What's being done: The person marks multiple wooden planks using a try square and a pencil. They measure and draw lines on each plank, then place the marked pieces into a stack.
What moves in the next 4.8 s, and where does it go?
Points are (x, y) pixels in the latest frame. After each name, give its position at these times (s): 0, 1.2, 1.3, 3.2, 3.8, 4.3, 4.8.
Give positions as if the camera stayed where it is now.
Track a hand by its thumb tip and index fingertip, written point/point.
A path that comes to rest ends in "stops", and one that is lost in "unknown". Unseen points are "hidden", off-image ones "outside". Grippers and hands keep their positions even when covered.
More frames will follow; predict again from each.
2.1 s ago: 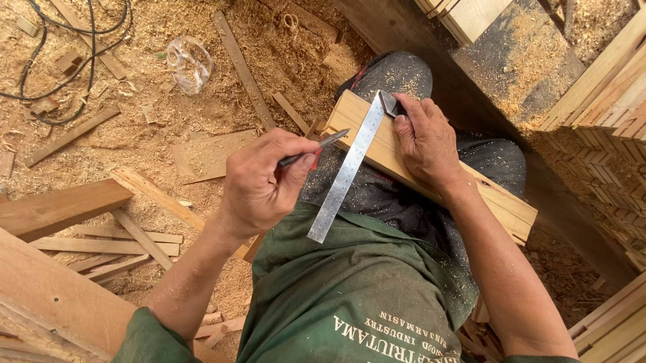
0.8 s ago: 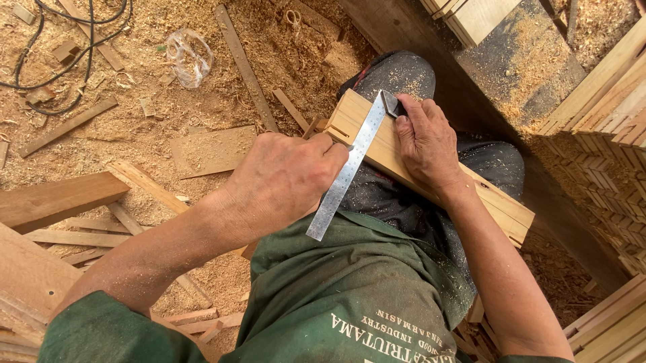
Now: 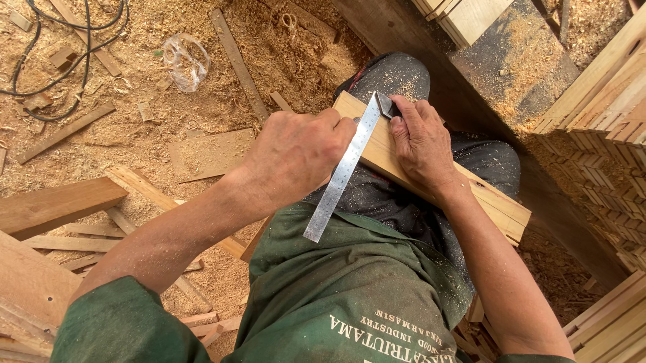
metal try square with black handle: (353, 152) (346, 158) (345, 159) hidden hidden outside outside
silver marking pen: (355, 121) (368, 177) (367, 176) hidden hidden (282, 52) (612, 105)
slotted yellowish wooden plank: (426, 169) (442, 182) (438, 185) outside stops
left hand: (339, 140)/(330, 134) (339, 183)/(331, 208) (337, 182)/(330, 207) unknown
right hand: (394, 120)/(393, 97) (385, 145)/(403, 117) (387, 150)/(405, 125) (639, 218)/outside outside outside outside

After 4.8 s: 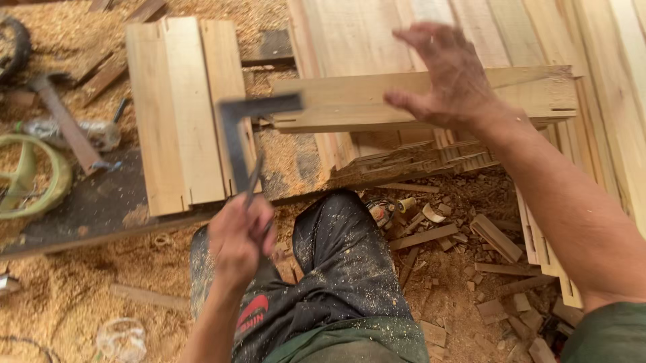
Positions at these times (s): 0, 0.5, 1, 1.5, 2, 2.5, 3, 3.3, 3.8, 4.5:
metal try square with black handle: (235, 143) (338, 121) (342, 122) (337, 126) (336, 125) (335, 126) (334, 133) (339, 97) (462, 102) (433, 115)
silver marking pen: (253, 184) (344, 113) (286, 122) (286, 121) (302, 107) (297, 95) (306, 138) (289, 45) (434, 110) (609, 166)
slotted tan wooden plank: (424, 99) (435, 96) (426, 92) (420, 86) (406, 84) (408, 85) (420, 90) (425, 85) (425, 85) (405, 86)
left hand: (233, 205)/(263, 225) (317, 132)/(333, 152) (276, 138)/(267, 152) (278, 140)/(273, 136) (285, 123)/(281, 128) (277, 114)/(274, 116) (277, 147)/(265, 157) (260, 60)/(267, 64) (416, 81)/(408, 69) (436, 38)/(417, 40)
right hand: (389, 103)/(398, 40) (347, 71)/(348, 56) (348, 70)/(345, 55) (346, 73)/(342, 57) (344, 72)/(341, 59) (344, 76)/(342, 63) (345, 78)/(343, 66) (374, 38)/(364, 32) (420, 79)/(375, 76) (588, 123)/(546, 136)

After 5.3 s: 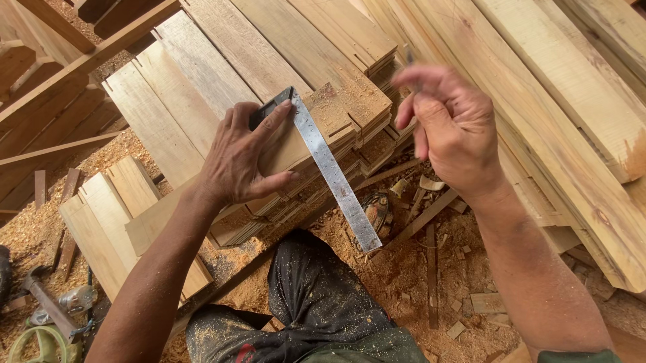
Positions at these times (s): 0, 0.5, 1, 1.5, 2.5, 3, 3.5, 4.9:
metal try square with black handle: (325, 159) (326, 158) (327, 158) (324, 156) (207, 133) (397, 85) (407, 115) (347, 166)
silver marking pen: (412, 69) (390, 90) (352, 125) (347, 111) (222, 159) (404, 104) (419, 141) (370, 176)
slotted tan wooden plank: (245, 169) (248, 167) (248, 168) (247, 169) hidden hidden (225, 135) (271, 195)
right hand: (418, 94)/(400, 86) (364, 106)/(360, 114) (329, 128)/(332, 128) (324, 116)/(327, 115) (215, 167)/(225, 191) (387, 110)/(369, 121) (403, 146)/(382, 158) (350, 180)/(343, 200)

